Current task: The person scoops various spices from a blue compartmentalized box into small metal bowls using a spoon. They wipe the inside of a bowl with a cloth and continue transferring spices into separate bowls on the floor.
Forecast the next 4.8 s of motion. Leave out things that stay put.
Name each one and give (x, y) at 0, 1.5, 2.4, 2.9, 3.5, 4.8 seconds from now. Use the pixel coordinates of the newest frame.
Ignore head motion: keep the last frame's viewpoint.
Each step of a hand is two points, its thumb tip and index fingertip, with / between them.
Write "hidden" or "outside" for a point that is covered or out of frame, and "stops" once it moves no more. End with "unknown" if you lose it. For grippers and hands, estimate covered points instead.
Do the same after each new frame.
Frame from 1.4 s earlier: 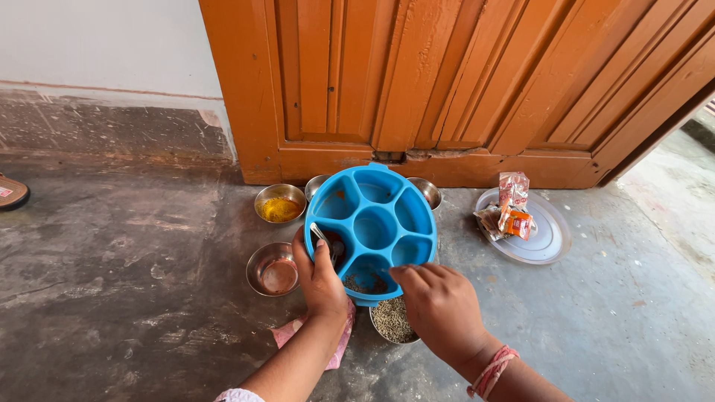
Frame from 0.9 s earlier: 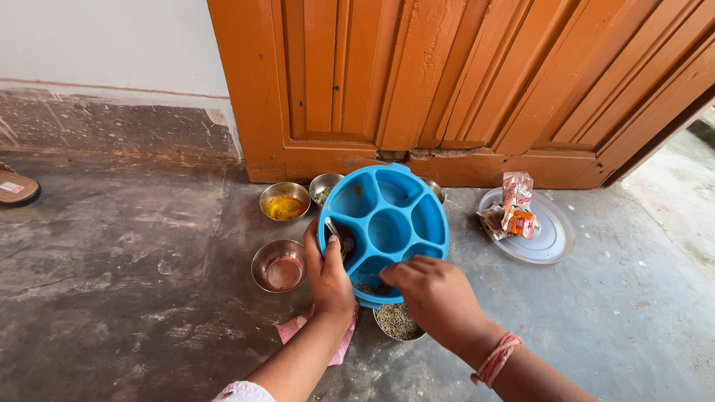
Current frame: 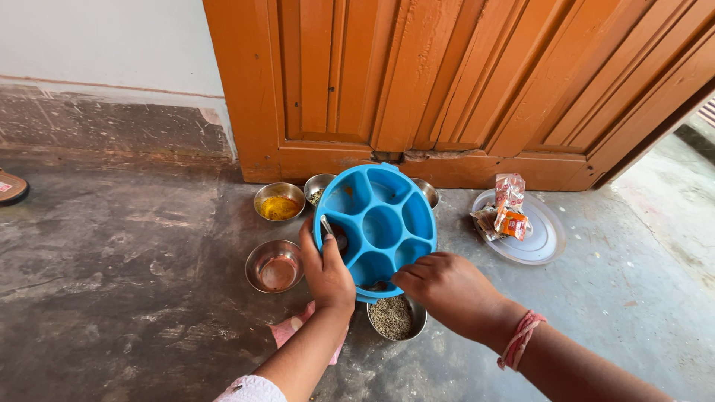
blue compartment spice box: (377, 230) (385, 231) (381, 232) (382, 231) (387, 230) (393, 230)
steel spoon: (383, 286) (378, 284) (390, 289) (404, 294) hidden (383, 280)
small steel spoon: (327, 228) (337, 229) (332, 230) (335, 229) (338, 227) (347, 224)
left hand: (327, 235)/(317, 212) (336, 237)/(328, 213) (334, 238)/(322, 212) (337, 240)/(324, 212) (340, 237)/(328, 208) (345, 234)/(336, 204)
right hand: (417, 294)/(399, 282) (404, 299)/(388, 279) (424, 302)/(407, 288) (446, 319)/(427, 296) (409, 296)/(391, 279) (416, 294)/(399, 277)

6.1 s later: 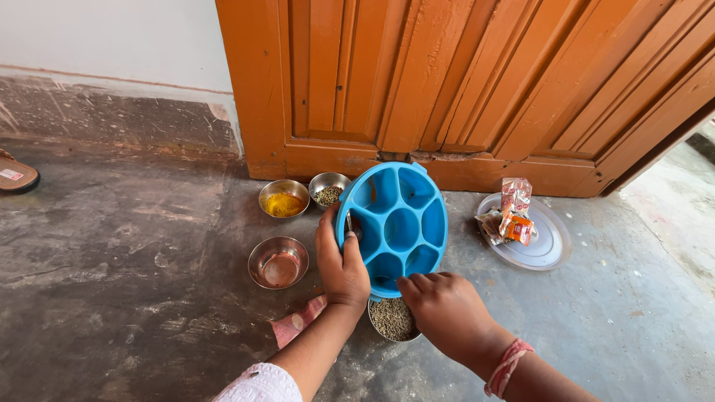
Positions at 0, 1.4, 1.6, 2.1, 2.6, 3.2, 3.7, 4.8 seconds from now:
blue compartment spice box: (395, 229) (395, 228) (395, 228) (396, 232) (397, 234) (391, 233) (366, 231) (312, 371)
steel spoon: hidden (391, 284) (393, 284) (407, 289) (381, 283) (420, 295) (447, 285) (379, 315)
small steel spoon: (349, 222) (349, 220) (349, 220) (350, 221) (351, 222) (345, 223) (312, 222) (242, 401)
left hand: (349, 233)/(337, 202) (349, 232)/(339, 200) (348, 233)/(336, 200) (350, 235)/(341, 202) (350, 236)/(342, 202) (345, 235)/(335, 203) (319, 234)/(303, 214) outside
right hand: (419, 306)/(405, 285) (424, 302)/(400, 290) (431, 297)/(405, 290) (449, 311)/(423, 300) (412, 294)/(391, 283) (450, 307)/(430, 299) (474, 279)/(468, 268) (408, 296)/(404, 286)

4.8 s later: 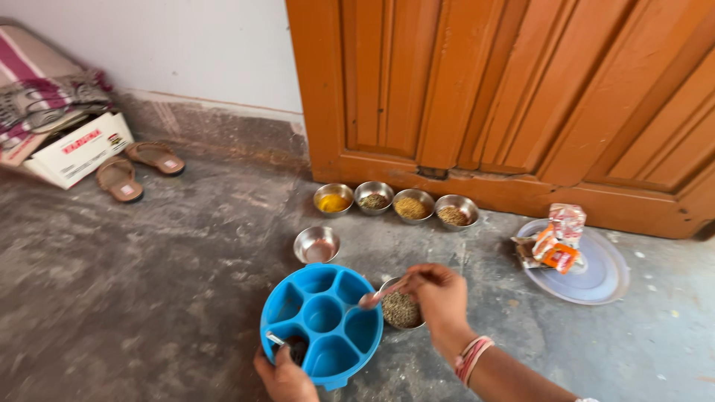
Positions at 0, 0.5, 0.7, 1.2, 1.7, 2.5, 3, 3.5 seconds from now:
steel spoon: (385, 293) (357, 354) stops
small steel spoon: (277, 339) (291, 333) (291, 333) (291, 333) (291, 333) hidden hidden (310, 328)
steel bowl of greenish-brown seeds: (402, 306) (402, 306) (407, 302) (444, 290) (447, 287) (442, 298) stops
left hand: (284, 343)/(268, 339) (276, 337)/(258, 334) (303, 316)/(283, 299) (423, 292)/(419, 269) (377, 266)/(377, 262) (310, 344)/(302, 348) (307, 342)/(290, 339) (302, 339)/(297, 347)
right hand: (410, 280)/(408, 272) (384, 304)/(380, 303) (429, 287)/(436, 280) (467, 296)/(461, 283) (471, 288)/(479, 287) (352, 339)/(347, 335) (378, 330)/(370, 328) (375, 338)/(367, 335)

